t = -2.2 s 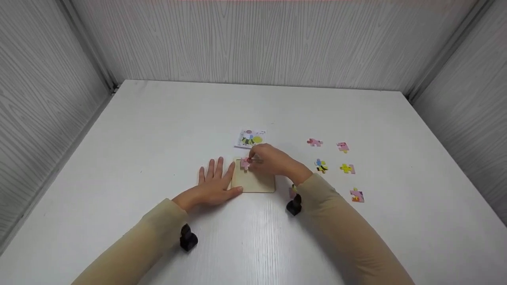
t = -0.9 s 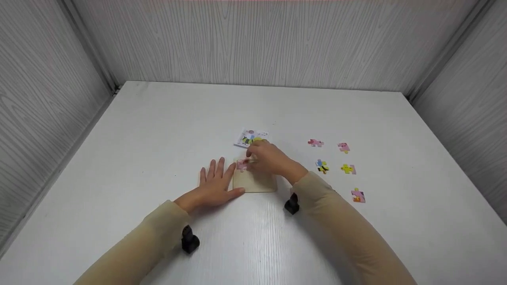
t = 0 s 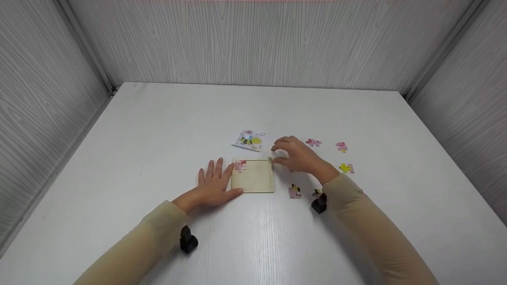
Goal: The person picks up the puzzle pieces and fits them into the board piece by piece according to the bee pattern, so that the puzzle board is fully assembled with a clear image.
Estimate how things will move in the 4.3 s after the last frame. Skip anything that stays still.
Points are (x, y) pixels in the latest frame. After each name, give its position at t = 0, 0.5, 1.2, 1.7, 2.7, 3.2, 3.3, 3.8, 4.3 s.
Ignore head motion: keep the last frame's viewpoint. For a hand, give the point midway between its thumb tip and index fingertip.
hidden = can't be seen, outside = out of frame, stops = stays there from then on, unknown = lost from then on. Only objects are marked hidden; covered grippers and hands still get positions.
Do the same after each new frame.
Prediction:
pink edge puzzle piece with two tabs: (314, 142) (314, 142) (314, 142) (314, 142) (313, 143) (310, 142) (308, 142) (302, 143) (287, 147)
right hand: (269, 153) (296, 149) (319, 143) (318, 140) (313, 141) (311, 139) (310, 139) (303, 141) (289, 145)

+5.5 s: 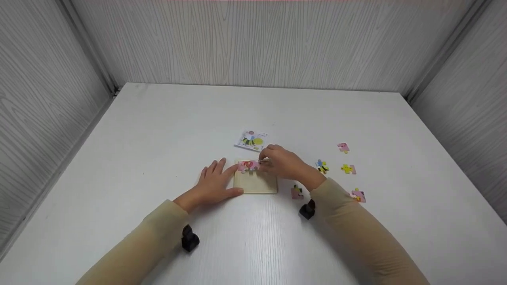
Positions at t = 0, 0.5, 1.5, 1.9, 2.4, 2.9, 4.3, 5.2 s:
right hand: (257, 162) (255, 163) (254, 164) (252, 163) (249, 164) (254, 161) (314, 151) (342, 143)

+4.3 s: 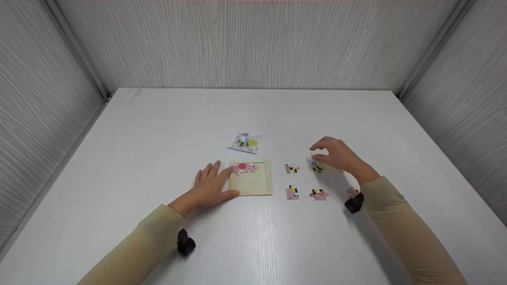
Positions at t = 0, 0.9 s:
right hand: (308, 151) (335, 142)

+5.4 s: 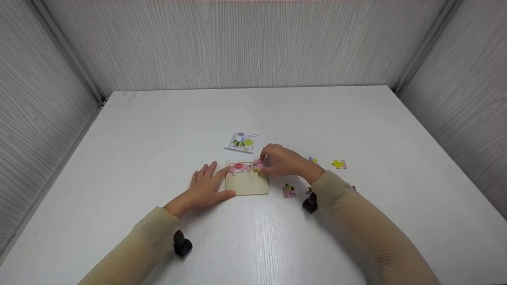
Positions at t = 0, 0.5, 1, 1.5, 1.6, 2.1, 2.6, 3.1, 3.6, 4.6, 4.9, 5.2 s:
right hand: (257, 163) (255, 165) (254, 165) (250, 164) (250, 164) (251, 166) (251, 165) (252, 164) (262, 160) (287, 160) (287, 164) (287, 164)

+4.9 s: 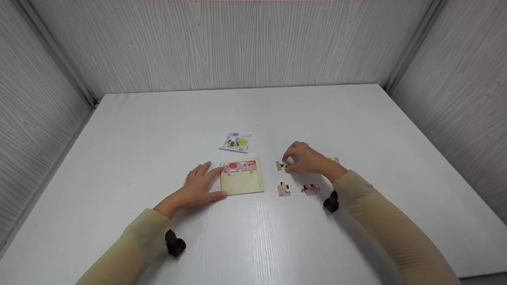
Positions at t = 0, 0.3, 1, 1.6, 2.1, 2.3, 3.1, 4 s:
pink edge puzzle piece with bee stripes: (283, 166) (283, 166) (271, 165) (252, 167) (239, 170) (235, 173) (230, 176) (229, 176)
right hand: (281, 162) (282, 163) (269, 162) (252, 165) (240, 169) (236, 171) (230, 173) (230, 172)

